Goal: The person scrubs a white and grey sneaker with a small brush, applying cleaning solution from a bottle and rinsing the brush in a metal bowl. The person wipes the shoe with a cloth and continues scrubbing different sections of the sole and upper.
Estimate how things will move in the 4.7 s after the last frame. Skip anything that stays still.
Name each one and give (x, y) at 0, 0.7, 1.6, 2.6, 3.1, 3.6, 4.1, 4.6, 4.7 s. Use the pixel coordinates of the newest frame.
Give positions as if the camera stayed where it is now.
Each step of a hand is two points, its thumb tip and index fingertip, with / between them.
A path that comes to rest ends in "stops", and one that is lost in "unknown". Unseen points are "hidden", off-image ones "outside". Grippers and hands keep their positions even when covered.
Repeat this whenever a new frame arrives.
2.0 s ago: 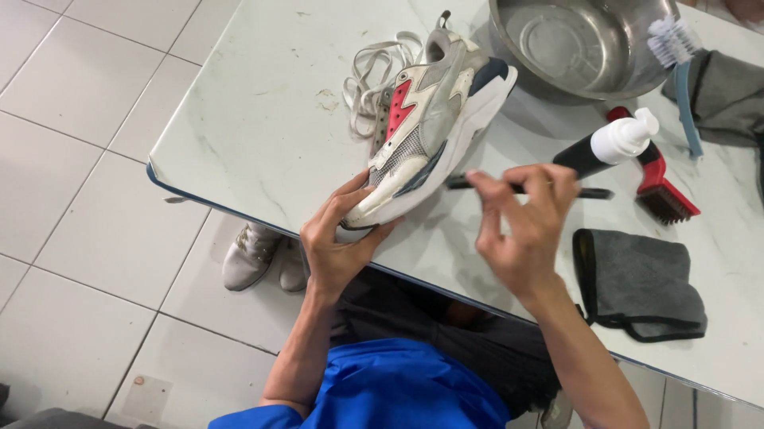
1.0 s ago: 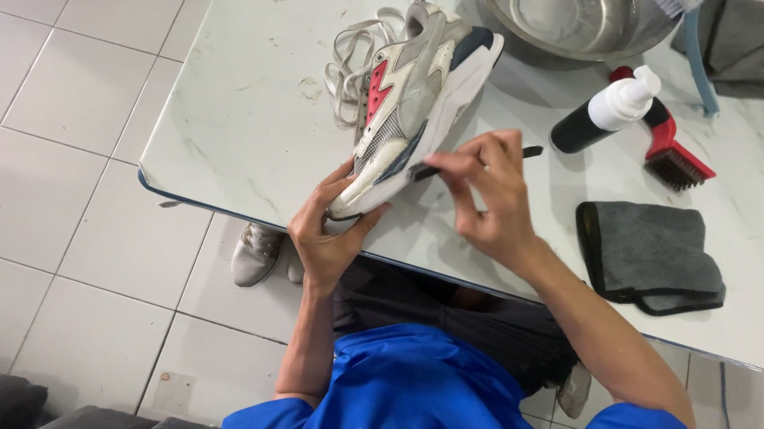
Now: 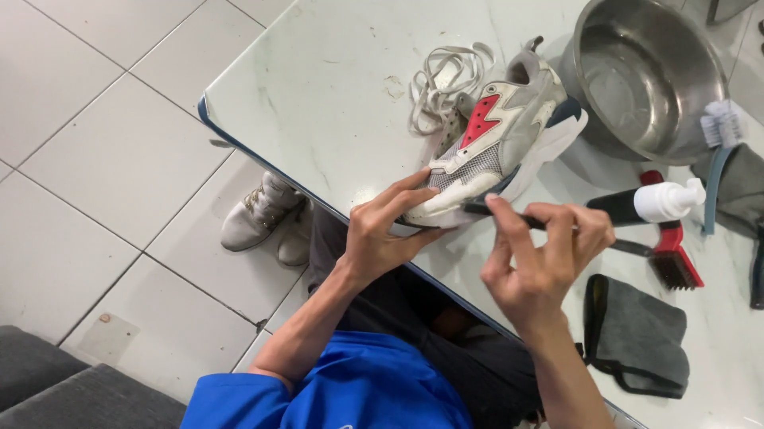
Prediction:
white and grey sneaker: (499, 145) (505, 143) (511, 156) (513, 161) (519, 164) (510, 160) stops
small black brush: (552, 226) (565, 210) (572, 217) (550, 235) (591, 230) outside (665, 121) (740, 104) (731, 113)
left hand: (448, 224)/(439, 193) (444, 226)/(437, 193) (438, 229)/(435, 200) (437, 228)/(432, 199) (437, 231)/(437, 206) (435, 229)/(430, 202) (435, 234)/(432, 206) (425, 230)/(428, 202) (430, 228)/(429, 200)
right hand: (512, 212)/(490, 205) (521, 204)/(508, 200) (534, 209)/(521, 200) (512, 238)/(488, 230) (556, 218)/(525, 208) outside (668, 127)/(649, 120) (723, 106)/(716, 94) (733, 118)/(710, 103)

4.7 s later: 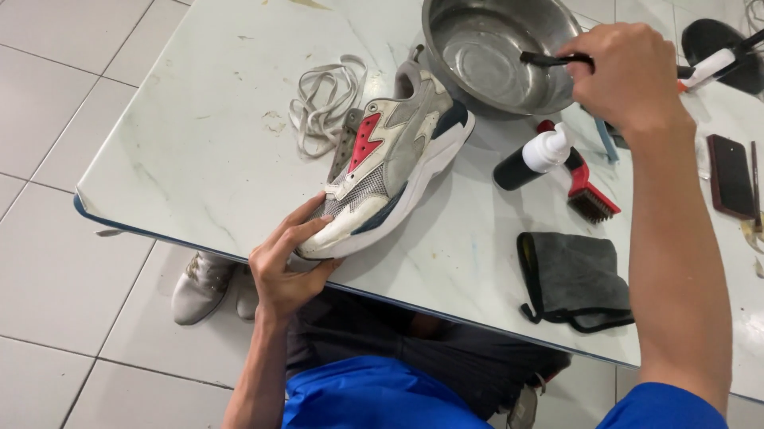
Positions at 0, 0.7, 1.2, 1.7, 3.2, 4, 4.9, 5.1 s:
small black brush: (579, 60) (451, 197) (479, 174) (423, 228) (433, 257) (455, 237) (457, 225) (422, 260)
left hand: (341, 246)/(327, 221) (347, 246)/(332, 223) (352, 246)/(337, 221) (356, 247)/(343, 221) (360, 247)/(343, 224) stops
right hand: (581, 64)/(560, 55) (436, 210)/(423, 209) (464, 176)/(449, 184) (400, 241)/(364, 245) (390, 241)/(383, 262) (410, 240)/(408, 250) (419, 231)/(395, 231) (382, 279)/(354, 264)

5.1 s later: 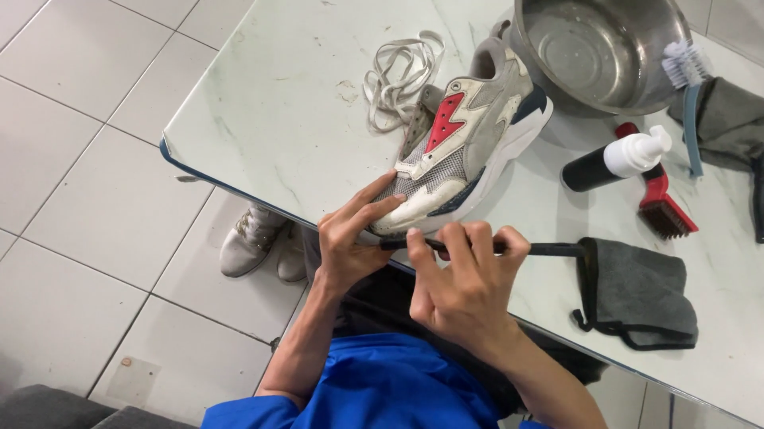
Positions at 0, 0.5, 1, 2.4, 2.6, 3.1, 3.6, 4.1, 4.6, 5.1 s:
small black brush: (483, 247) (550, 221) (517, 205) (548, 193) (502, 215) (474, 240) outside (722, 157) stops
grey cloth with black trim: (637, 292) (637, 292) (637, 292) (637, 292) (637, 292) (637, 292) (637, 292) (637, 292) (590, 275) (508, 191)
right hand: (438, 260)/(412, 241) (507, 218)/(487, 211) (488, 212)/(468, 214) (511, 185)/(490, 180) (481, 220)/(444, 210) (442, 246)/(413, 231) outside (725, 163)/(728, 141) (605, 284)/(594, 263) (517, 189)/(499, 176)

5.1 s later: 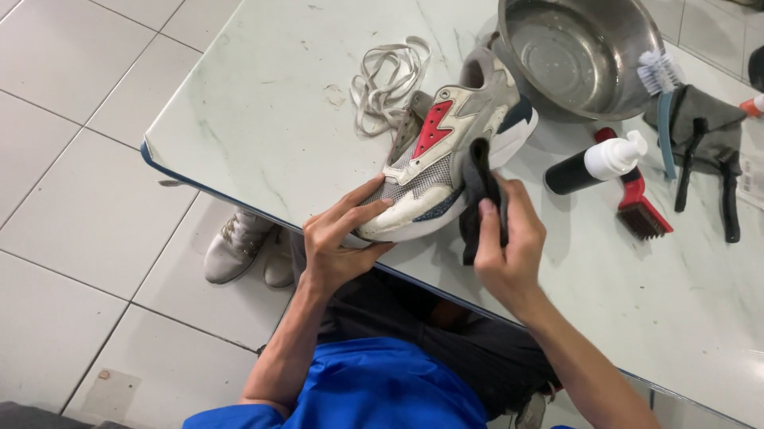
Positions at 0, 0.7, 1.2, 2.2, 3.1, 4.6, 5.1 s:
white and grey sneaker: (449, 149) (449, 144) (451, 149) (430, 173) (420, 175) (431, 186) (429, 195)
small black brush: (689, 164) (689, 164) (689, 164) (689, 164) (689, 164) (662, 167) (675, 213)
grey cloth with black trim: (481, 200) (437, 239) (423, 250) (680, 303) stops
black bottle with white pump: (594, 164) (594, 164) (594, 164) (590, 164) (505, 204) (603, 183) (603, 183)
left hand: (398, 232)/(390, 205) (392, 230)/(391, 210) (377, 236)/(392, 213) (366, 246)/(351, 213) (377, 253)/(364, 210) (380, 256)/(372, 213) (369, 266)/(365, 223)
right hand: (490, 198)/(473, 185) (439, 281)/(395, 235) (413, 274)/(384, 249) (551, 155)/(664, 121) (486, 204)/(496, 170) (657, 166)/(669, 174) (699, 218)/(681, 202)

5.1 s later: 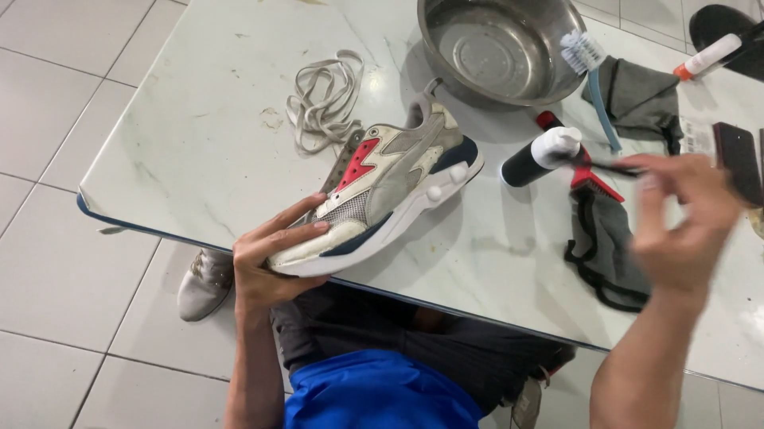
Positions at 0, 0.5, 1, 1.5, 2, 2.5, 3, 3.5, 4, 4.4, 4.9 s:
white and grey sneaker: (382, 191) (389, 195) (397, 197) (399, 200) (398, 200) (398, 198) (395, 201) (398, 196) (396, 195) (393, 199) (394, 208)
small black brush: (633, 173) (544, 194) (501, 214) (537, 203) (535, 197) (508, 212) (508, 207) (523, 192) (501, 212) (544, 196) (523, 216)
left hand: (332, 270)/(322, 228) (340, 272)/(334, 235) (342, 271)/(335, 234) (343, 274)/(337, 237) (345, 281)/(339, 244) (344, 280)/(337, 243) (344, 276)/(338, 238) (346, 272)/(337, 237) (342, 276)/(335, 240) (333, 274)/(328, 237) (328, 282)/(327, 245)
right hand: (651, 174)/(632, 160) (549, 194)/(544, 209) (526, 202)/(522, 213) (546, 198)/(542, 214) (547, 193)/(541, 207) (533, 199)/(526, 219) (518, 196)/(518, 212) (509, 183)/(530, 204) (503, 196)/(520, 213) (539, 183)/(545, 210) (529, 193)/(532, 222)

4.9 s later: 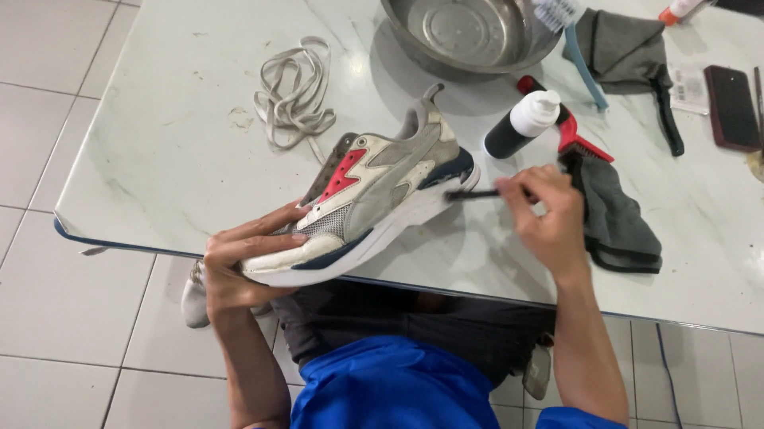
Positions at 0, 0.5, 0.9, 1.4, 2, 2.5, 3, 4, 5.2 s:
small black brush: (504, 193) (511, 189) (524, 176) (476, 206) (485, 194) (487, 192) (525, 169) (461, 215) (498, 193)
right hand: (506, 169)/(513, 199) (512, 169)/(519, 203) (516, 166)/(526, 199) (474, 191)/(495, 217) (488, 177)/(508, 206) (491, 174)/(505, 205) (518, 158)/(529, 194) (463, 195)/(478, 221) (497, 178)/(514, 203)

